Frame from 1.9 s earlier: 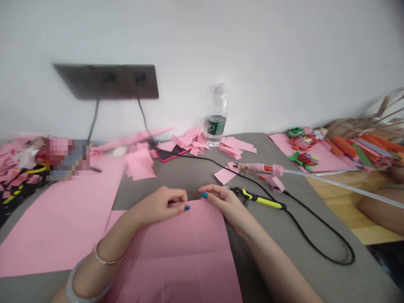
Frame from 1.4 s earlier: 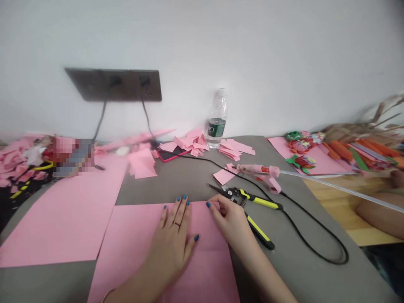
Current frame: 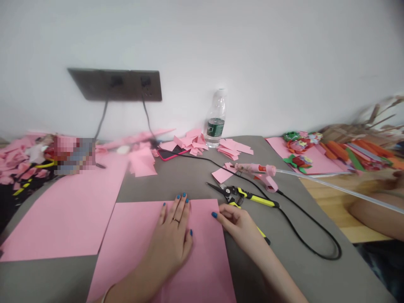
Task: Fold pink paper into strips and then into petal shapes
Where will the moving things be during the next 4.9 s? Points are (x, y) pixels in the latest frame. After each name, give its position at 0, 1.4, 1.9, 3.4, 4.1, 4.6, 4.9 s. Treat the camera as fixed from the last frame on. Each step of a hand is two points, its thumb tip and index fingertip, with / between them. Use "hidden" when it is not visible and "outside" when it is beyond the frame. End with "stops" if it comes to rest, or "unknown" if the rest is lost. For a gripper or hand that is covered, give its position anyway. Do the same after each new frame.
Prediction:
large creased pink paper sheet: (164, 248) (164, 229) (164, 228) (161, 224) (153, 225) (153, 224) (152, 218)
pink paper strip: hidden hidden hidden (209, 228) (209, 230) (210, 230) (210, 218)
left hand: (185, 227)/(190, 203) (185, 220)/(194, 198) (184, 225)/(195, 200) (202, 235)/(195, 203) (204, 239)/(195, 201) (202, 241)/(195, 204) (202, 243)/(195, 210)
right hand: (209, 214)/(218, 223) (212, 207)/(218, 214) (212, 211)/(218, 221) (212, 217)/(218, 226) (212, 225)/(217, 233) (214, 222)/(218, 230) (213, 215)/(220, 221)

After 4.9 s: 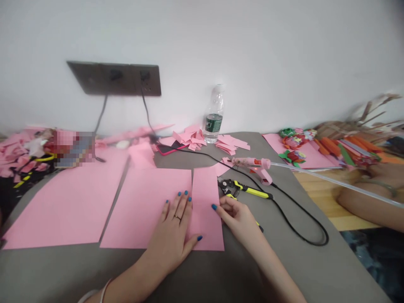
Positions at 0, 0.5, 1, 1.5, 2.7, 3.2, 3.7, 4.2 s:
pink paper strip: (207, 208) (207, 209) (208, 211) (208, 210) (222, 211) (204, 228) (196, 215) (191, 221)
left hand: (199, 232)/(193, 201) (203, 234)/(192, 200) (204, 244)/(193, 209) (202, 247)/(194, 212) (205, 257)/(196, 218) (198, 224)/(180, 189) (188, 221)/(194, 211) (181, 220)/(191, 221)
right hand: (210, 205)/(216, 211) (211, 210)/(218, 218) (211, 219)/(215, 227) (212, 229)/(214, 234) (229, 237)/(232, 246) (220, 258)/(216, 264) (206, 222)/(210, 231) (201, 219)/(195, 223)

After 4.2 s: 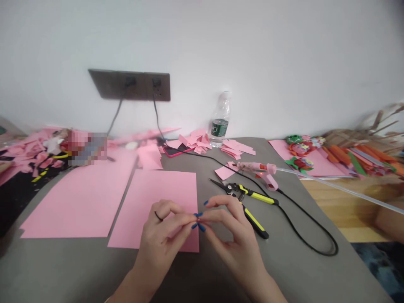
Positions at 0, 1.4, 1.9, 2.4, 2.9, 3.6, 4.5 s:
pink paper strip: (198, 220) (192, 241) (215, 258) (190, 253) (202, 214) (196, 233) (201, 219)
left hand: (188, 218)/(197, 220) (179, 201)/(178, 207) (200, 245)/(197, 232) (194, 229)/(190, 238) (193, 206)/(192, 211) (190, 212)/(193, 211) (174, 195)/(169, 210)
right hand: (208, 219)/(202, 221) (206, 223)/(204, 247) (203, 227)/(207, 219) (215, 215)/(211, 208) (206, 208)/(202, 213) (199, 211)/(200, 211) (205, 211)/(222, 224)

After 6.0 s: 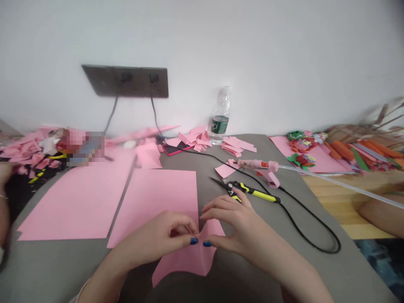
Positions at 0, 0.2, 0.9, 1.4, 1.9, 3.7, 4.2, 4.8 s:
pink paper strip: (191, 254) (190, 257) (202, 266) (197, 266) (202, 273) (198, 205) (189, 206) (152, 160)
left hand: (197, 239)/(195, 246) (197, 238)/(197, 245) (196, 240)/(191, 251) (198, 241)/(191, 245) (202, 255)/(175, 253) (172, 197)/(174, 194) (183, 202)/(187, 195) (151, 155)/(152, 151)
right hand: (202, 241)/(201, 228) (198, 239)/(203, 242) (200, 234)/(203, 247) (200, 228)/(205, 243) (202, 238)/(209, 252) (220, 198)/(221, 203) (196, 205)/(206, 212) (201, 212)/(204, 216)

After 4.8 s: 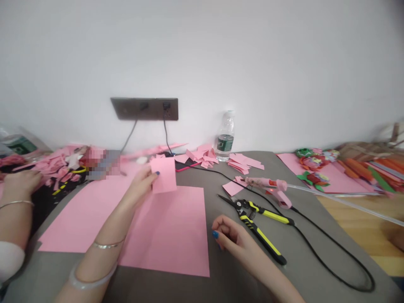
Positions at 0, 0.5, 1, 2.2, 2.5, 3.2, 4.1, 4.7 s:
large creased pink paper sheet: (167, 227) (167, 227) (179, 255) (180, 254) (180, 256) (180, 253) (183, 249) (182, 250)
pink paper strip: (164, 175) (199, 172) stops
left hand: (163, 171)/(164, 167) (185, 187)/(186, 174) (188, 243)/(187, 217) (192, 246)/(187, 214) (191, 248)/(189, 215) (194, 235)/(188, 206) (199, 227)/(193, 204) (200, 228)/(193, 203)
right hand: (211, 230)/(214, 235) (212, 231)/(215, 234) (213, 219)/(212, 211) (215, 203)/(213, 195) (213, 202)/(212, 194) (204, 190)/(204, 191) (206, 205)/(204, 208) (206, 205)/(205, 208)

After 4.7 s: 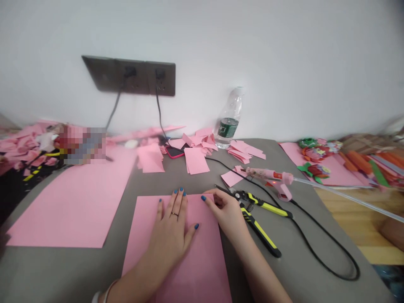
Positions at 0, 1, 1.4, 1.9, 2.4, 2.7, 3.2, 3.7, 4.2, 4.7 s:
large creased pink paper sheet: (175, 248) (174, 251) (175, 251) (176, 251) (177, 248) (178, 229) stops
left hand: (194, 220)/(188, 194) (200, 233)/(188, 203) (199, 234)/(189, 201) (201, 236)/(188, 201) (200, 238)/(187, 202) (201, 237)/(190, 203) (203, 236)/(190, 206) (202, 236)/(190, 205) (201, 241)/(191, 207) (204, 246)/(192, 210)
right hand: (203, 197)/(201, 200) (205, 200)/(205, 206) (208, 207)/(209, 214) (209, 216)/(210, 224) (211, 219)/(214, 227) (211, 211)/(213, 218) (210, 214)/(217, 226) (210, 214)/(210, 221) (212, 222)/(212, 227) (212, 221)/(217, 230)

